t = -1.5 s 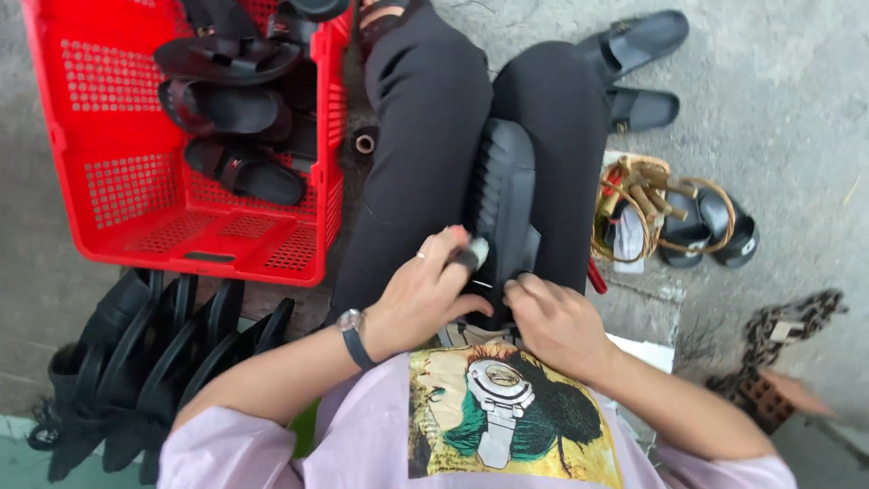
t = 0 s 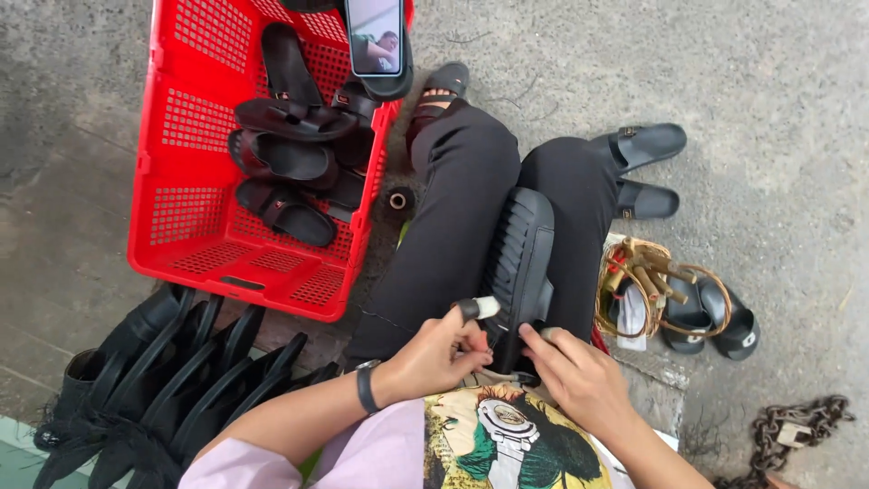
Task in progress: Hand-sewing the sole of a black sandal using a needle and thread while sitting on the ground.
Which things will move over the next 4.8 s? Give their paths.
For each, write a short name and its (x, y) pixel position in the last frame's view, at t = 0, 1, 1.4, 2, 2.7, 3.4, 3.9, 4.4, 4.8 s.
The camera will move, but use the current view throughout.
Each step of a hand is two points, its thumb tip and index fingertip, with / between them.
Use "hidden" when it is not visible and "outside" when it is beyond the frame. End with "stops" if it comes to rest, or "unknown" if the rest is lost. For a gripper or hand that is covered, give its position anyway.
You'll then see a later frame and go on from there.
black sandal with ridged sole: (521, 278) (516, 287) (512, 295) (520, 287) (510, 303) (522, 262) (522, 262) (529, 266) (522, 254)
sewing awl needle: (523, 336) (539, 360) (586, 347) (540, 358) (550, 374) (535, 329) (520, 327) (533, 327) (607, 350)
black sewing thread: (407, 330) (406, 322) (535, 342) (506, 323) (467, 297) (422, 264) (409, 283) (397, 301) (405, 304)
left hand: (484, 360)/(490, 319) (517, 410)/(507, 394) (498, 380)/(489, 307) (492, 344)/(488, 358) (439, 223)/(442, 245) (517, 350)/(510, 270) (512, 350)/(512, 275) (495, 321)/(504, 310) (521, 339)/(511, 326)
right hand: (539, 359)/(529, 333) (541, 384)/(533, 355) (612, 340)/(597, 339) (542, 375)/(551, 328) (540, 383)/(536, 361) (557, 345)/(525, 318) (539, 349)/(520, 318) (530, 338)/(538, 319) (606, 363)/(562, 335)

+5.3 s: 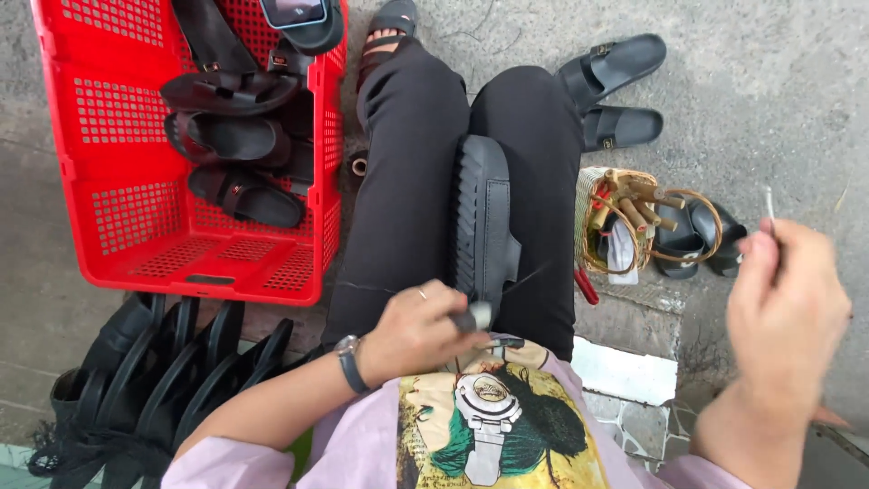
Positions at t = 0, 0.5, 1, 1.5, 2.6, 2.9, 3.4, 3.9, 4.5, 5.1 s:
black sandal with ridged sole: (483, 231) (479, 233) (487, 237) (485, 237) (482, 227) (487, 229) (488, 236) (498, 252) (488, 239) (494, 239)
sewing awl needle: (770, 217) (552, 345) (514, 294) (508, 290) (530, 300) (514, 304) (563, 283) (539, 335) (513, 284) (497, 284)
black sewing thread: (532, 274) (480, 259) (426, 243) (383, 225) (350, 280) (380, 276) (525, 294) (486, 275) (426, 258) (375, 244)
left hand: (480, 327)/(469, 311) (457, 270)/(472, 301) (400, 198)/(386, 193) (482, 319)/(470, 228) (478, 306)/(459, 289) (482, 314)/(482, 312) (467, 299)/(446, 286) (478, 194)/(475, 243) (481, 298)/(473, 223) (490, 309)/(471, 236)
right hand: (731, 254)/(736, 250) (537, 331)/(513, 322) (535, 309)/(504, 285) (537, 302)/(496, 277) (560, 312)/(518, 274) (546, 319)/(526, 291) (579, 300)/(578, 259) (524, 321)/(506, 313) (538, 295)/(500, 270) (506, 294)/(497, 275)

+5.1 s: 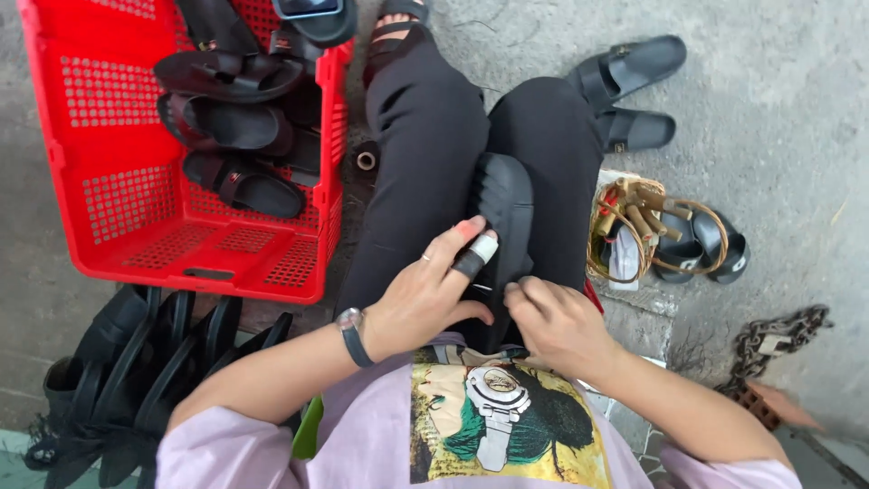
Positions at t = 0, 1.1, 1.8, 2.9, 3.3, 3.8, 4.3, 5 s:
sewing awl needle: (505, 292) (526, 321) (782, 235) (520, 286) (515, 287) (515, 292) (526, 292) (784, 224)
black sewing thread: (387, 250) (393, 280) (550, 285) (468, 268) (434, 271) (393, 275) (354, 279) (385, 273)
left hand: (499, 317)/(483, 245) (493, 320)/(483, 321) (490, 324)/(466, 327) (451, 243)/(436, 194) (491, 314)/(487, 221) (472, 323)/(480, 303) (484, 300)/(458, 296) (490, 320)/(463, 323)
right hand: (514, 302)/(505, 283) (567, 339)/(551, 313) (735, 256)/(745, 237) (541, 296)/(503, 272) (534, 301)/(504, 277) (523, 300)/(511, 274) (540, 299)/(503, 279) (728, 263)/(731, 252)

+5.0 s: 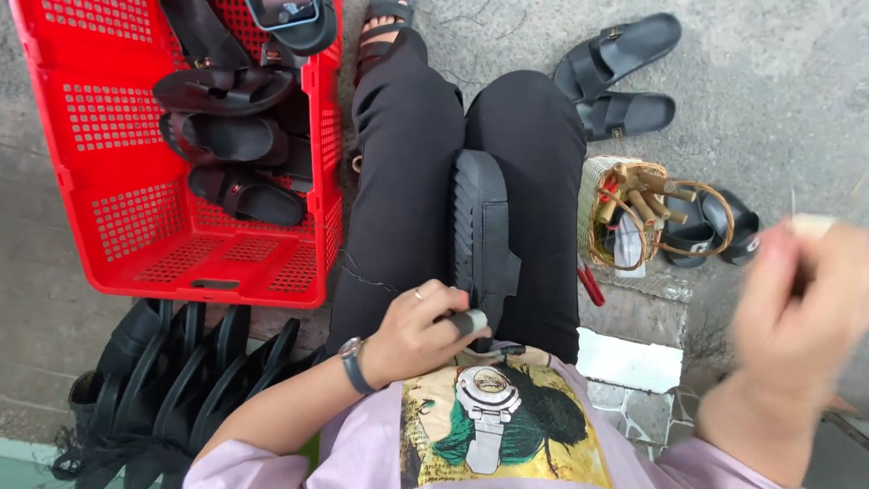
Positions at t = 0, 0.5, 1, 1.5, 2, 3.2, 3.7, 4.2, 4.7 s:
black sandal with ridged sole: (482, 244) (486, 251) (486, 250) (485, 255) (492, 252) (483, 250) (492, 263) stops
sewing awl needle: (793, 217) (533, 336) (519, 290) (504, 281) (506, 285) (519, 287) (531, 322) (513, 274) (495, 282)
black sewing thread: (373, 281) (401, 257) (433, 230) (396, 261) (364, 288) (371, 281) (466, 274) (420, 244) (374, 213)
left hand: (484, 324)/(457, 327) (454, 293)/(463, 315) (394, 160)/(386, 167) (483, 304)/(474, 221) (462, 296)/(471, 279) (474, 307)/(448, 314) (442, 143)/(459, 190) (483, 296)/(474, 211) (487, 311)/(474, 225)
right hand: (733, 260)/(736, 248) (533, 316)/(517, 306) (534, 298)/(508, 271) (517, 297)/(495, 272) (512, 297)/(510, 269) (536, 301)/(526, 250) (527, 303)/(514, 291) (540, 288)/(501, 260) (510, 291)/(495, 268)

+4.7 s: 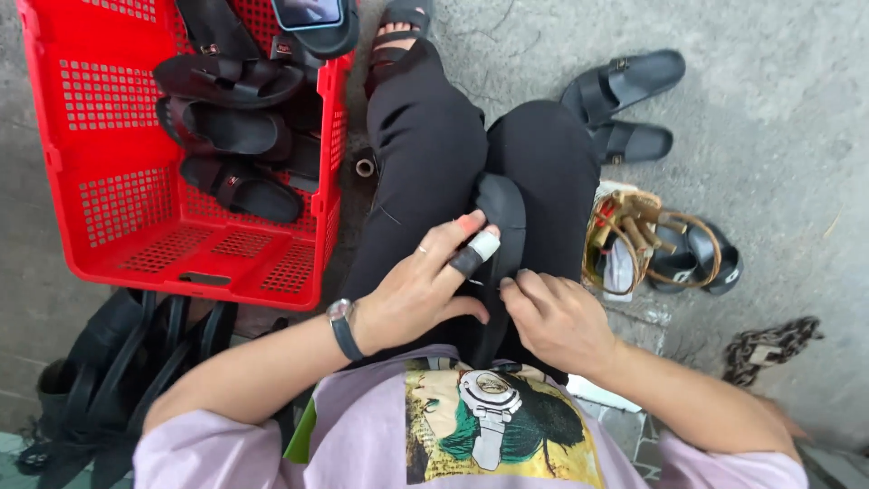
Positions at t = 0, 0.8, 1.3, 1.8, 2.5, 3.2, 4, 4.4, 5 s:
sewing awl needle: (502, 288) (540, 299) (521, 303) (529, 320) (526, 280) (509, 280) (512, 284) (519, 291) (571, 305)
black sewing thread: (388, 216) (398, 242) (404, 259) (432, 258) (470, 257) hidden hidden (377, 301) hidden
left hand: (496, 317)/(489, 231) (499, 299)/(471, 287) (499, 315)/(477, 324) (482, 295)/(451, 309) (458, 228)/(445, 183) (500, 306)/(475, 251) (489, 317)/(479, 249) (469, 328)/(488, 299) (496, 305)/(503, 294)
right hand: (516, 297)/(503, 275) (560, 300)/(535, 277) (569, 310)/(554, 301) (540, 308)/(524, 281) (550, 290)/(516, 265) (522, 294)/(512, 273) (536, 304)/(508, 277) (525, 302)/(520, 275) (587, 326)/(545, 292)

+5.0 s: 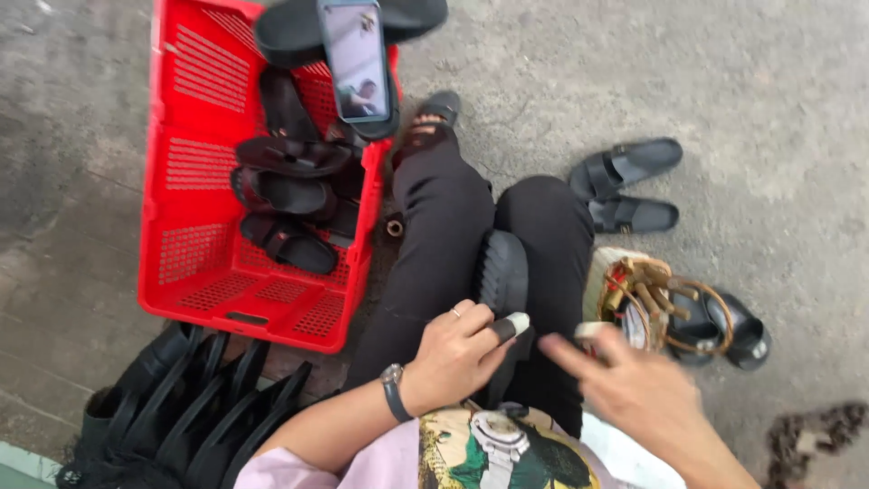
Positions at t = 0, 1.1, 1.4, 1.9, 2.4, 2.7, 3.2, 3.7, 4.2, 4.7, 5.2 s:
sewing awl needle: (573, 350) (557, 366) (555, 358) (535, 317) (517, 313) (529, 311) (525, 312) (532, 316) (554, 363) (549, 357) hidden
black sewing thread: hidden hidden (497, 303) hidden hidden hidden (411, 275) (408, 308) (401, 310) (434, 306) (423, 312)
left hand: (503, 342)/(509, 332) (507, 295)/(504, 325) (479, 213)/(494, 248) (503, 332)/(502, 258) (506, 329)/(489, 270) (505, 324)/(496, 263) (500, 339)/(476, 321) (488, 326)/(481, 294) (497, 339)/(495, 343) (511, 370)/(511, 367) (503, 399)/(492, 393)
right hand: (588, 373)/(549, 337) (545, 367)/(532, 345) (543, 348)/(528, 338) (559, 334)/(524, 304) (529, 324)/(519, 302) (541, 324)/(518, 300) (535, 328)/(524, 301) (538, 331)/(516, 302) (565, 376)/(537, 343) (545, 368)/(546, 367) (532, 375)/(536, 342)

